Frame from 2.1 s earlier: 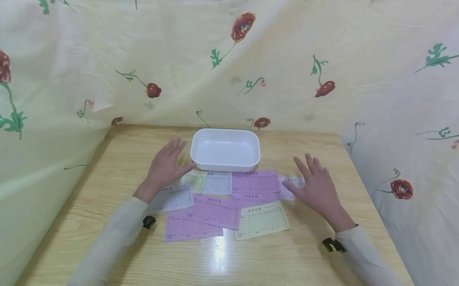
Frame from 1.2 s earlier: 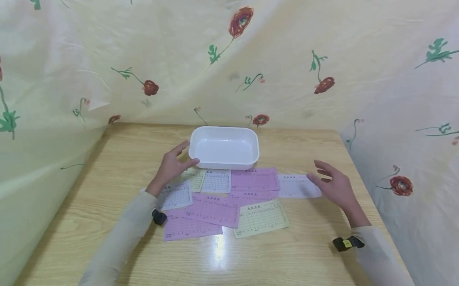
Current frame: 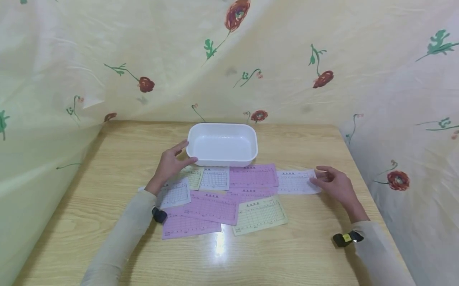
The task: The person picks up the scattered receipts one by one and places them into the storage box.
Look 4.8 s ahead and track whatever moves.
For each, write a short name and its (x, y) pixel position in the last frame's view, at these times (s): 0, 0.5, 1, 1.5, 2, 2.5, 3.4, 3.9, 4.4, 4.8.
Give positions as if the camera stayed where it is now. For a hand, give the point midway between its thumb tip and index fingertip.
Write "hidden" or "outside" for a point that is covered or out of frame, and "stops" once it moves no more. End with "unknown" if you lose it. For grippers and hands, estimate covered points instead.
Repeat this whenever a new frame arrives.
white paper receipt: (296, 182) (296, 180) (299, 180) (307, 179) (319, 167) (316, 147) (273, 129) (248, 129) (227, 134) (220, 138)
right hand: (321, 173) (321, 177) (326, 178) (337, 175) (351, 164) (350, 146) (305, 128) (278, 129) (255, 132) (246, 136)

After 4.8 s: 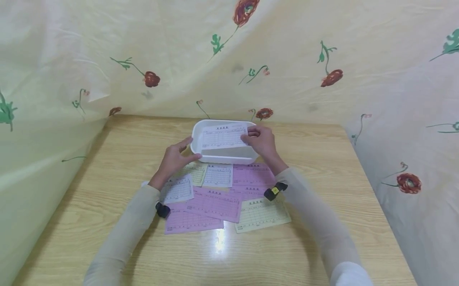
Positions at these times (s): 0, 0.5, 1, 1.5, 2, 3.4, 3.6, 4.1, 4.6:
white paper receipt: (224, 136) (220, 140) (219, 145) stops
right hand: (251, 134) (244, 137) (242, 140) (245, 136) (258, 131) (292, 192) (292, 196) (289, 201) (289, 205)

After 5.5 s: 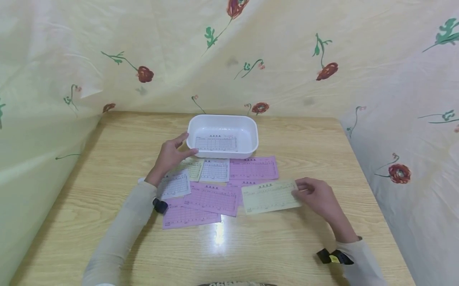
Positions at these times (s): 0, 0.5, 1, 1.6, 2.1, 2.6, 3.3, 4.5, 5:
yellow paper receipt: (271, 197) (277, 180) (274, 161) (262, 141) (246, 128) (234, 125) (218, 131) (216, 142) (216, 142)
right hand: (301, 188) (310, 175) (307, 159) (294, 139) (277, 125) (262, 121) (244, 126) (248, 124) (270, 133)

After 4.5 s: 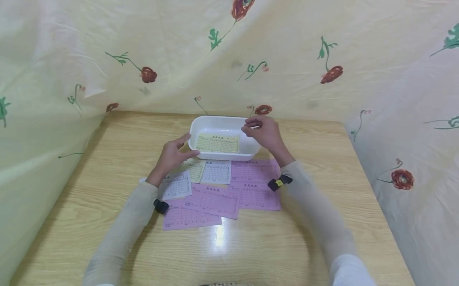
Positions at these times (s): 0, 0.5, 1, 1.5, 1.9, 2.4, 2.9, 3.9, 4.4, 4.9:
pink paper receipt: (255, 196) (255, 196) (255, 196) (255, 196) (255, 196) (254, 196) (250, 197) (259, 195) (267, 190) (276, 179)
right hand: (251, 126) (273, 135) (286, 161) (290, 181) (288, 187) (285, 189) (280, 188) (288, 185) (298, 181) (308, 170)

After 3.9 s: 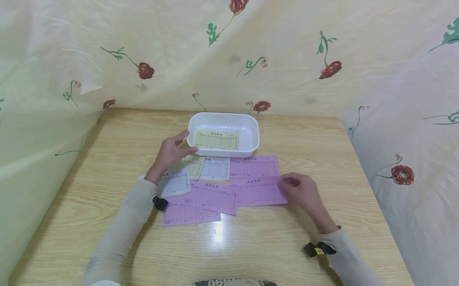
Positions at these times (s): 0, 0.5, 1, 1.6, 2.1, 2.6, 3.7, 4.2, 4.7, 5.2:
pink paper receipt: (258, 191) (266, 187) (275, 176) (269, 152) (255, 135) (237, 127) (218, 133) (216, 138) stops
right hand: (287, 182) (297, 177) (306, 167) (302, 145) (288, 129) (268, 120) (242, 124) (240, 126) (248, 118) (265, 124)

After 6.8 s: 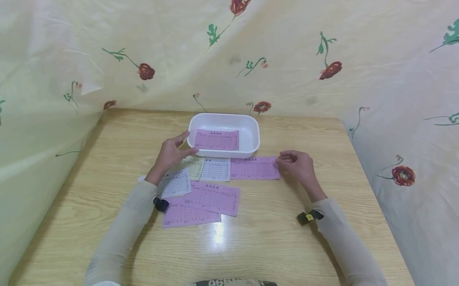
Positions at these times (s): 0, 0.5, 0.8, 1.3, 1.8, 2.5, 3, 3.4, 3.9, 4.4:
pink paper receipt: (255, 168) (255, 168) (255, 166) (256, 166) (260, 166) (266, 167) (267, 156) (263, 146) (250, 135) (239, 125)
right hand: (286, 158) (284, 160) (282, 161) (284, 163) (289, 161) (297, 162) (299, 152) (295, 143) (283, 132) (269, 123)

